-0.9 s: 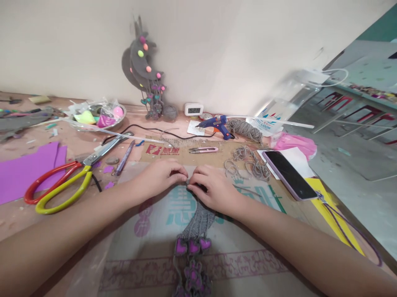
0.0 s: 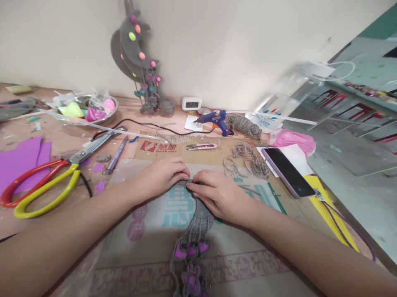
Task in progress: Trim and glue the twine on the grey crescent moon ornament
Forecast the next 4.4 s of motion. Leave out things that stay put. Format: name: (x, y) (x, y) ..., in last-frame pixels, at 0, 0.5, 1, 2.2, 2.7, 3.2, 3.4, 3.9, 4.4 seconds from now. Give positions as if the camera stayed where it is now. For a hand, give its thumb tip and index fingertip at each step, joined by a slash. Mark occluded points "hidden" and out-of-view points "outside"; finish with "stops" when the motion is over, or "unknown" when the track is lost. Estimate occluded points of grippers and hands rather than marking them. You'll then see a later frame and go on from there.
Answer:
grey crescent moon ornament with purple hearts: (202, 216) (203, 215) (203, 214) (203, 201) (208, 210) stops
short piece of grey twine: (189, 180) (190, 179) (189, 176) (194, 174) stops
left hand: (187, 175)/(188, 179) (186, 175)/(190, 177) (187, 174)/(192, 170) (191, 173)/(194, 176) (194, 177)/(199, 174) (193, 180)/(200, 170) (192, 178)/(193, 177) (196, 187)/(198, 165) (192, 174)/(190, 177)
right hand: (196, 194)/(186, 189) (198, 187)/(191, 184) (196, 188)/(187, 185) (199, 187)/(194, 175) (203, 174)/(200, 181) (200, 172)/(201, 183) (200, 173)/(201, 183) (200, 173)/(199, 182) (201, 171)/(199, 177)

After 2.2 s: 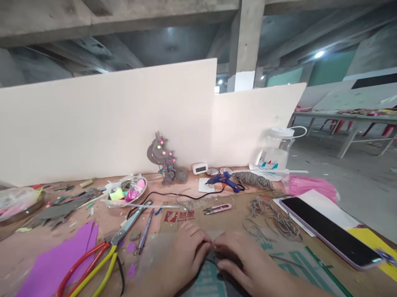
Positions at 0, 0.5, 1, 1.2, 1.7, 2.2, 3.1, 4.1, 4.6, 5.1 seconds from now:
pink thread snips: (218, 209) (218, 209) (218, 209) (218, 209) (218, 209) (218, 209) hidden (207, 227) stops
grey crescent moon ornament with purple hearts: (228, 283) (236, 296) (234, 296) (235, 295) (235, 296) outside (233, 293) stops
short piece of grey twine: (213, 245) (214, 245) (215, 244) (215, 248) (215, 248) (214, 246) (202, 218) (199, 220) (200, 226) (200, 225)
left hand: (210, 245)/(213, 248) (212, 249)/(217, 245) (212, 253)/(217, 240) (211, 252)/(212, 249) (217, 262)/(213, 234) (210, 246)/(210, 249) (198, 223)/(198, 231) (198, 224)/(200, 230) (199, 226)/(201, 233) (199, 226)/(200, 233)
right hand: (220, 263)/(212, 247) (221, 245)/(221, 255) (217, 242)/(221, 257) (217, 243)/(221, 257) (217, 243)/(220, 255) (218, 241)/(218, 249) (220, 213)/(219, 213) (208, 230)/(199, 229) stops

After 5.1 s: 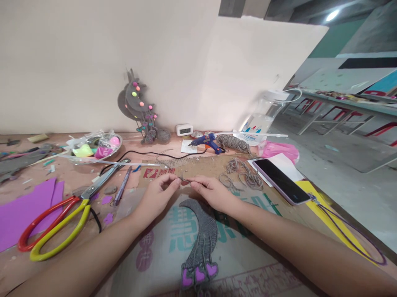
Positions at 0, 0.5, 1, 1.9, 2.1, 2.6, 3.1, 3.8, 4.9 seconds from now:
pink thread snips: (190, 181) (198, 172) (199, 174) (203, 178) stops
grey crescent moon ornament with purple hearts: (207, 226) (207, 226) (207, 226) (207, 226) (207, 226) (207, 226) (205, 234) (200, 234) (199, 234)
short piece of grey twine: (182, 179) (178, 176) (174, 170) (190, 191) (190, 192) (189, 195) (188, 198) (187, 197) (190, 194)
left hand: (181, 180)/(181, 185) (178, 177)/(178, 183) (173, 172)/(173, 179) (188, 191)/(189, 195) (189, 192)/(189, 197) (186, 191)/(190, 182) (184, 195)/(189, 195) (184, 195)/(186, 186) (187, 195)/(193, 191)
right hand: (190, 183)/(181, 183) (199, 175)/(193, 168) (184, 185)/(182, 186) (189, 196)/(191, 190) (191, 195)/(190, 193) (193, 195)/(195, 197) (189, 205)/(190, 207) (190, 203)/(191, 205) (190, 202)/(190, 201)

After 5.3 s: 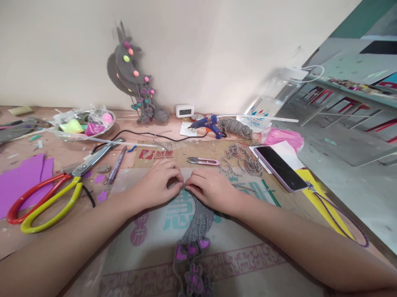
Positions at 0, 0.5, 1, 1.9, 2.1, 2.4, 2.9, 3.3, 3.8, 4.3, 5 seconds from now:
grey crescent moon ornament with purple hearts: (203, 216) (203, 218) (203, 218) (204, 217) (205, 208) (205, 207) (203, 207) (200, 205) stops
blue hot glue gun: (208, 123) (208, 123) (208, 123) (208, 123) (208, 123) (208, 123) (211, 118) (225, 136) (213, 169) (212, 175) (211, 176)
short piece of grey twine: (184, 185) (184, 185) (184, 184) (187, 183) (186, 183) (184, 183) (182, 183) (180, 183) (177, 187) stops
left hand: (181, 182)/(181, 183) (182, 184)/(184, 184) (179, 180)/(183, 182) (185, 183)/(185, 183) (185, 183)/(183, 185) (185, 183)/(183, 186) (184, 178)/(182, 184) (177, 175)/(177, 182) (176, 182)/(176, 188) stops
right hand: (187, 186)/(188, 186) (188, 187)/(190, 187) (187, 187)/(190, 188) (191, 189)/(192, 188) (206, 163)/(206, 164) (222, 136)/(223, 125) (210, 127)/(212, 122) (220, 150)/(219, 153) (212, 179)/(209, 176) (211, 183)/(212, 180) (211, 185)/(209, 178)

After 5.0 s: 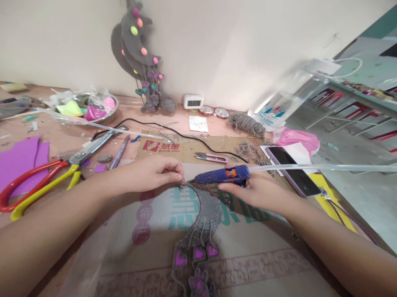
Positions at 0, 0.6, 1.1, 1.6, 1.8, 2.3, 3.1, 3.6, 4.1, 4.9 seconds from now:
blue hot glue gun: (225, 176) (227, 177) (225, 177) (227, 188) (233, 172) (232, 109) (222, 118) stops
short piece of grey twine: (185, 183) (186, 183) (186, 183) (186, 183) (186, 182) (186, 182) (186, 178) (193, 179) stops
left hand: (183, 177)/(182, 183) (183, 178)/(181, 183) (183, 178)/(181, 184) (184, 176)/(182, 183) (183, 177)/(182, 183) (185, 175)/(184, 183) (185, 170)/(186, 175) (189, 172)/(189, 176) (190, 173)/(196, 165) (194, 168)/(191, 173)
right hand: (222, 184)/(218, 176) (222, 185)/(223, 179) (221, 186)/(219, 179) (224, 195)/(229, 191) (232, 183)/(232, 183) (229, 117)/(230, 116) (222, 159)/(218, 152) (194, 190)/(198, 178) (200, 177)/(199, 178) (200, 184)/(197, 185)

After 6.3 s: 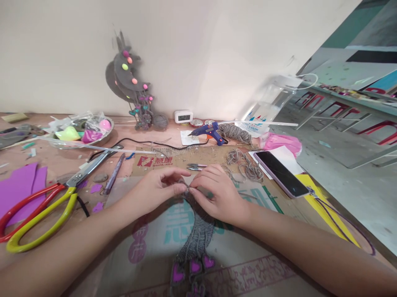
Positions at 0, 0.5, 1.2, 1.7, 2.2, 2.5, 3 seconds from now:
pink thread snips: (200, 167) (200, 167) (198, 168) (202, 159) (195, 189) stops
left hand: (186, 187)/(190, 177) (188, 184)/(189, 182) (178, 185)/(181, 188) (181, 188)/(182, 191) (180, 189)/(182, 192) stops
right hand: (192, 189)/(191, 190) (193, 185)/(192, 188) (202, 168)/(199, 162) (209, 162)/(203, 160) (203, 187)/(196, 185) stops

